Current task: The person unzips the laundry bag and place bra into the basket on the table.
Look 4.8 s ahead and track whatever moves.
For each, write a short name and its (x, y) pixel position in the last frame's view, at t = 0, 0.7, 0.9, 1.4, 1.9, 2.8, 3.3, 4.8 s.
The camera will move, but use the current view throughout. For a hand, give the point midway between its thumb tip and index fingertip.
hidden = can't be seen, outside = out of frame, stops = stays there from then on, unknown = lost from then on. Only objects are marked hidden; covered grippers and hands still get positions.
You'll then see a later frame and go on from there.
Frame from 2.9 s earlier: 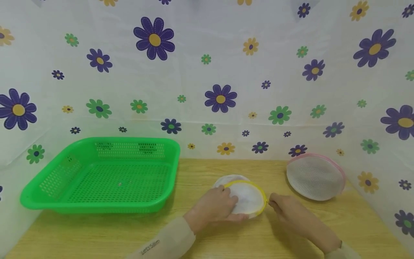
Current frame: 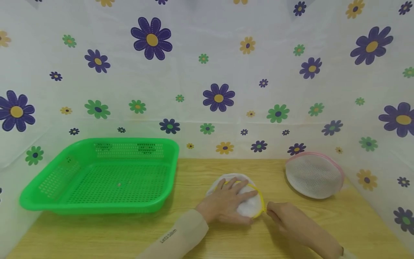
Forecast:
left hand: (247, 200) (247, 200) (247, 200) (243, 201) (244, 202) (237, 205) stops

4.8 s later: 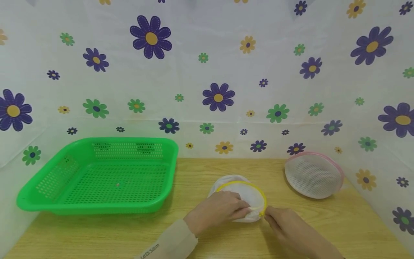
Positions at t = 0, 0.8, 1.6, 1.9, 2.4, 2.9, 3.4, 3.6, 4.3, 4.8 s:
white mesh laundry bag with yellow zipper: (243, 196) (241, 197) (236, 196) (235, 195) (232, 189) (244, 199) (247, 200) (251, 200) (249, 202) (240, 197)
left hand: (238, 207) (237, 210) (215, 202) (228, 210) (225, 206) (228, 219) (229, 215) (228, 204) (216, 192) (208, 209)
right hand: (256, 216) (256, 219) (262, 213) (261, 214) (262, 215) (255, 202) (257, 204) (260, 203) (262, 203) (261, 199)

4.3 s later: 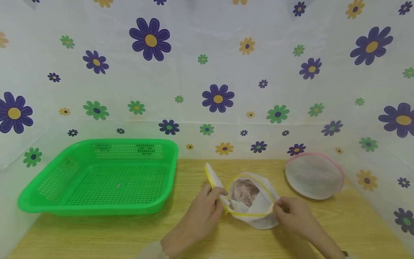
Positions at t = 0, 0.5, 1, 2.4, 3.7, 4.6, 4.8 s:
white mesh laundry bag with yellow zipper: (249, 203) (241, 198) (236, 198) (233, 198) (232, 198) (231, 195) (231, 194)
beige-pink satin bra: (244, 192) (244, 192) (244, 185) (246, 182) (262, 175) (260, 173) (261, 171)
left hand: (216, 193) (208, 211) (208, 207) (209, 207) (210, 206) (201, 225) (200, 226)
right hand: (263, 204) (261, 200) (241, 187) (243, 186) (266, 168) stops

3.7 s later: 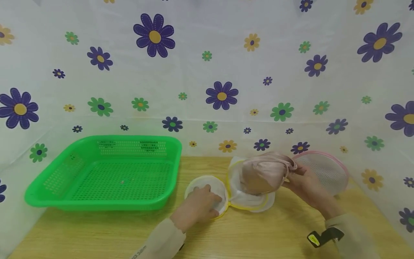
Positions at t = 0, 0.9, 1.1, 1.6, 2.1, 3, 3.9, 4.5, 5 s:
white mesh laundry bag with yellow zipper: (236, 196) (236, 192) (236, 192) (237, 190) (237, 189) (241, 184) stops
beige-pink satin bra: (266, 173) (264, 171) (264, 169) (271, 158) (277, 145) (284, 125) (255, 103) (217, 99) (185, 99)
left hand: (213, 203) (204, 222) (203, 223) (203, 224) (203, 223) (194, 210) (123, 200) stops
right hand: (270, 166) (267, 169) (269, 167) (276, 161) (282, 153) (290, 135) (261, 112) (227, 106) (199, 106)

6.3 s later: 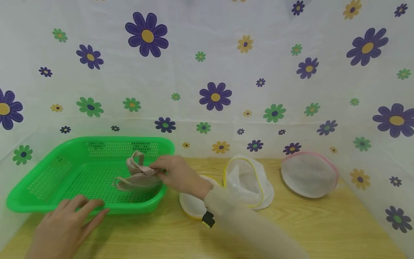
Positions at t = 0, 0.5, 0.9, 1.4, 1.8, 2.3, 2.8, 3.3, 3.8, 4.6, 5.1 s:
white mesh laundry bag with yellow zipper: (235, 186) (235, 186) (235, 186) (233, 188) (233, 193) (227, 191) (223, 189) (229, 172) (240, 171) stops
beige-pink satin bra: (138, 178) (135, 188) stops
white mesh laundry bag with pink zipper: (309, 175) (309, 175) (309, 175) (309, 175) (309, 175) (309, 175) (309, 175) (309, 175) (309, 175) (309, 178) (301, 205)
right hand: (149, 169) (149, 178) (166, 184) (232, 170) (242, 184) (231, 181) (216, 197) (221, 182) (235, 174) (306, 169) (298, 188)

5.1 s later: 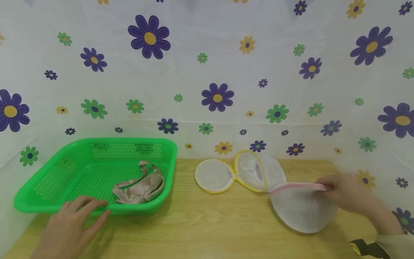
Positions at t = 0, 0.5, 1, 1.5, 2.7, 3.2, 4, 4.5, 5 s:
white mesh laundry bag with pink zipper: (304, 206) (263, 213) (234, 210) (217, 203) (216, 197) (212, 203) (211, 207) stops
left hand: (111, 204) (112, 204) (116, 205) (182, 214) (209, 206) (211, 196) (212, 201) (212, 204) (212, 205)
right hand: (301, 189) (256, 197) (232, 192) (217, 178) (232, 208) (227, 216) (227, 214) (228, 213) (229, 210)

